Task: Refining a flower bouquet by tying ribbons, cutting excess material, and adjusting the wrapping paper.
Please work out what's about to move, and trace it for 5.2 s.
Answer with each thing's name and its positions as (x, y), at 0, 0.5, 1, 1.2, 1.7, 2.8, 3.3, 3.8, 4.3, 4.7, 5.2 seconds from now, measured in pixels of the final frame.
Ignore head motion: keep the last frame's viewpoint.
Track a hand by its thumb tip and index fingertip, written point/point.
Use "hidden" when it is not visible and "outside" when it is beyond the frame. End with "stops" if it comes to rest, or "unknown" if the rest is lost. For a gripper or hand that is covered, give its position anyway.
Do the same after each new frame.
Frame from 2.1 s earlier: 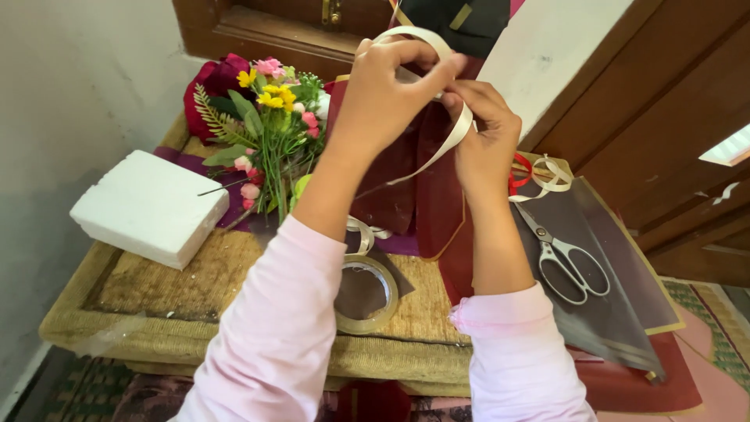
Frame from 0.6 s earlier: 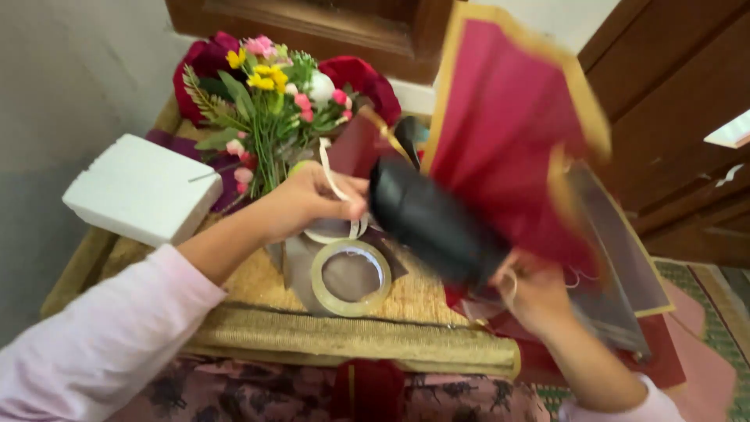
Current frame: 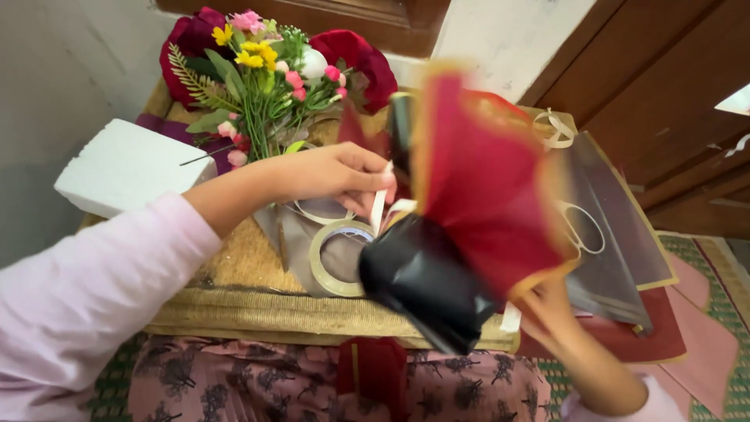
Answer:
flower bouquet wrapped in maroon and black paper: (451, 223) (426, 224) (422, 202) (413, 184) (411, 191) (408, 188) (416, 187) (414, 191) (413, 191) (398, 180) (397, 163)
cream satin ribbon: (384, 205) (432, 238) (421, 215) (407, 206) (406, 213) (401, 215) (404, 213) (403, 214) (401, 214) (381, 191) (374, 182)
left hand: (392, 184)/(393, 197) (378, 242)/(393, 211) (399, 199)/(398, 199) (384, 222)/(374, 216) (396, 200)/(391, 201) (392, 194)/(394, 207) (397, 194)/(393, 203) (393, 201)/(393, 192) (388, 200)/(372, 160) (374, 183)/(369, 142) (368, 171)/(387, 141)
right hand: (514, 288)/(512, 289) (441, 237)/(438, 249) (414, 197)/(407, 195) (402, 186)/(396, 185) (389, 197)/(391, 186) (398, 209)/(414, 180) (403, 204)/(428, 178) (396, 201)/(396, 184) (397, 198)/(389, 190) (384, 176)/(378, 172) (380, 180)/(377, 177)

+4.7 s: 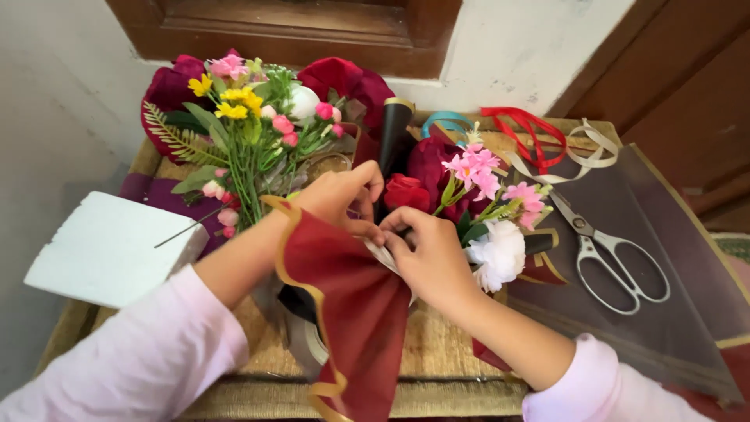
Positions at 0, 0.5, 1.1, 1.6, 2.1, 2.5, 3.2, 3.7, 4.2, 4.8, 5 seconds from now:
flower bouquet wrapped in maroon and black paper: (404, 240) (400, 224) (406, 228) (398, 239) (400, 238) (398, 228) (397, 231) (393, 230) (394, 226) (397, 234) (397, 236)
cream satin ribbon: (384, 256) (374, 250) (371, 261) (371, 271) (372, 261) (375, 259) (380, 254) (358, 229) (346, 221) (359, 238) (363, 243)
left hand: (377, 243)/(368, 198) (366, 236)/(386, 199) (368, 231)/(373, 215) (368, 245)/(379, 225) (370, 237)/(371, 227) (378, 239)/(367, 242) (376, 234)/(373, 232) (359, 235)/(363, 212) (348, 240)/(352, 191) (345, 229)/(361, 191) (351, 230)/(359, 197)
right hand: (387, 239)/(379, 235) (381, 246)/(378, 241) (376, 253)/(376, 248) (369, 253)/(375, 242) (374, 252)/(379, 254) (384, 247)/(381, 250) (374, 261)/(382, 259) (378, 252)/(369, 248) (380, 258)/(355, 230) (374, 259)/(362, 244) (377, 263)/(363, 252)

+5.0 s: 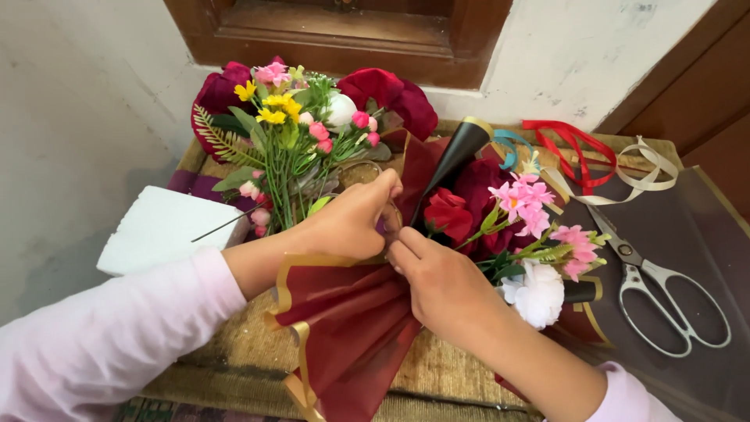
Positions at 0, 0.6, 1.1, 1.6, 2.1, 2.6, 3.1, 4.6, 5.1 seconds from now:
flower bouquet wrapped in maroon and black paper: (428, 246) (430, 245) (433, 243) (430, 235) (451, 227) (401, 245) (432, 266) (412, 265) (463, 242)
cream satin ribbon: (393, 251) (406, 268) (409, 266) (412, 254) (423, 228) (440, 188) (480, 247) (517, 213) (406, 220)
left hand: (381, 236)/(391, 204) (374, 249)/(411, 195) (384, 256)/(380, 247) (367, 247)/(393, 239) (418, 332)/(463, 321) (410, 210)/(400, 208) (467, 258)/(456, 212) (431, 216)/(360, 159) (398, 230)/(386, 185)
right hand: (406, 272)/(392, 260) (437, 246)/(402, 244) (423, 270)/(418, 268) (431, 246)/(424, 242) (444, 286)/(427, 234) (457, 200)/(466, 192) (512, 165)/(527, 162) (517, 180)/(521, 172) (407, 192)/(393, 187)

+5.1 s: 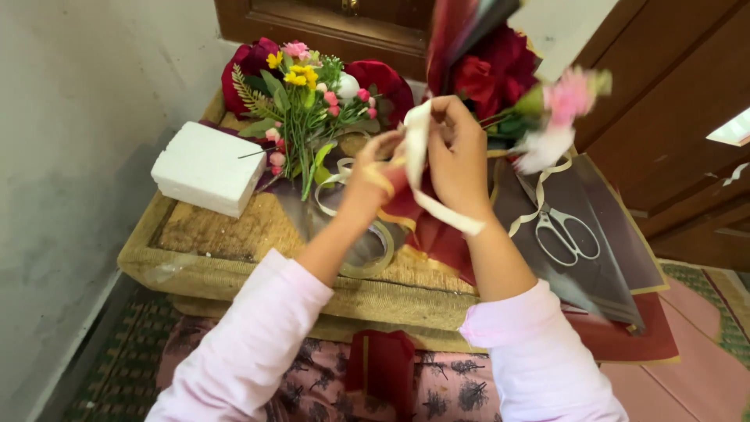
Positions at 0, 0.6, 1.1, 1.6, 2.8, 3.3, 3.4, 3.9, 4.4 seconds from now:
flower bouquet wrapped in maroon and black paper: (463, 135) (454, 170) (447, 185) (453, 188) stops
cream satin ribbon: (417, 147) (465, 158) (520, 130) (535, 170) (483, 198) (509, 147) (501, 142) (518, 75) (510, 89)
left hand: (407, 160)/(399, 132) (446, 175)/(465, 155) (455, 209)/(466, 208) (513, 173)/(504, 184) (445, 214)/(444, 194) (483, 112)/(481, 109) (476, 107)/(484, 97) (504, 57)/(518, 52) (513, 81)/(552, 44)
right hand: (428, 117)/(420, 114) (456, 126)/(452, 126) (553, 116)/(556, 110) (556, 127)/(538, 120) (455, 246)/(453, 235) (511, 196)/(497, 174) (520, 172)/(506, 176) (554, 73)/(544, 99) (498, 118)/(495, 87)

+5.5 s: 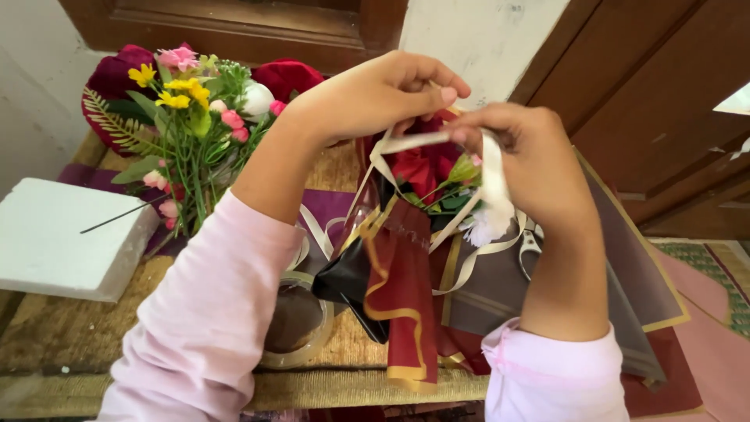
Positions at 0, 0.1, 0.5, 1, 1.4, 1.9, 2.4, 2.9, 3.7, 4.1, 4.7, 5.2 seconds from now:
cream satin ribbon: (439, 138) (454, 122) (563, 74) (509, 73) (518, 93) outside (541, 33) (502, 45) (447, 119) (422, 211) (423, 260) (430, 268)
left hand: (447, 99)/(462, 103) (449, 86)/(421, 130) outside/(388, 16) (509, 38)/(507, 78) outside outside (518, 33)/outside (469, 64)/outside (437, 62)/(423, 96) outside/(284, 60) (329, 176)/(323, 166) (457, 252)/(413, 238)
right hand: (456, 139)/(451, 136) (461, 124)/(452, 98) (591, 69)/outside (573, 46)/(530, 36) (527, 69)/(504, 60) (548, 42)/(531, 41) (568, 31)/(555, 33) (549, 63)/(563, 81) (480, 155)/(477, 143) (534, 218)/(520, 230) (508, 268)/(500, 284) (443, 272)/(447, 253)

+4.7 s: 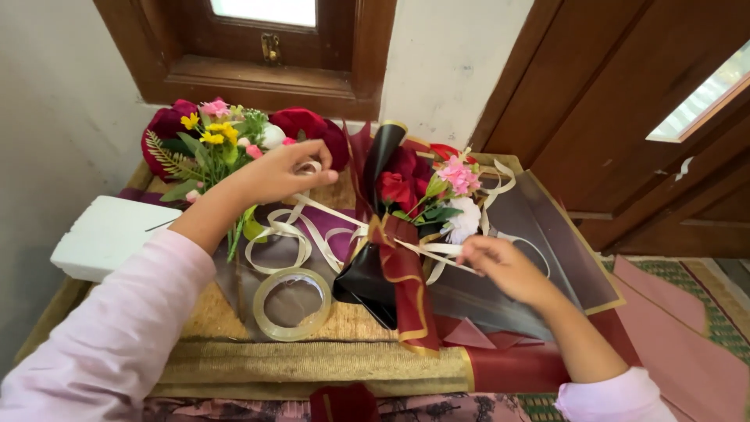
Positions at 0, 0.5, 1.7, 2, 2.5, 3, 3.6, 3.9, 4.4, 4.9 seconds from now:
flower bouquet wrapped in maroon and black paper: (404, 229) (405, 228) (366, 224) (364, 222) stops
cream satin ribbon: (398, 240) (405, 247) (354, 242) (350, 241) (349, 240) (347, 245) (349, 238) (356, 238) (358, 237) (339, 230)
left hand: (329, 180)/(326, 174) (422, 231)/(392, 226) (360, 268)/(342, 228) (362, 265)/(335, 224) (351, 266)/(328, 219) (340, 250)/(330, 225) (344, 217)/(332, 216) (353, 204)/(349, 211) (337, 208)/(330, 210) (312, 213)/(310, 220)
right hand: (465, 249)/(462, 264) (417, 254)/(421, 241) (377, 248)/(384, 253) (384, 256)/(383, 246) (374, 256)/(340, 237) (382, 267)/(338, 252) (385, 273)/(339, 251) (384, 272)/(343, 254) (398, 247)/(379, 230) (392, 242)/(388, 242)

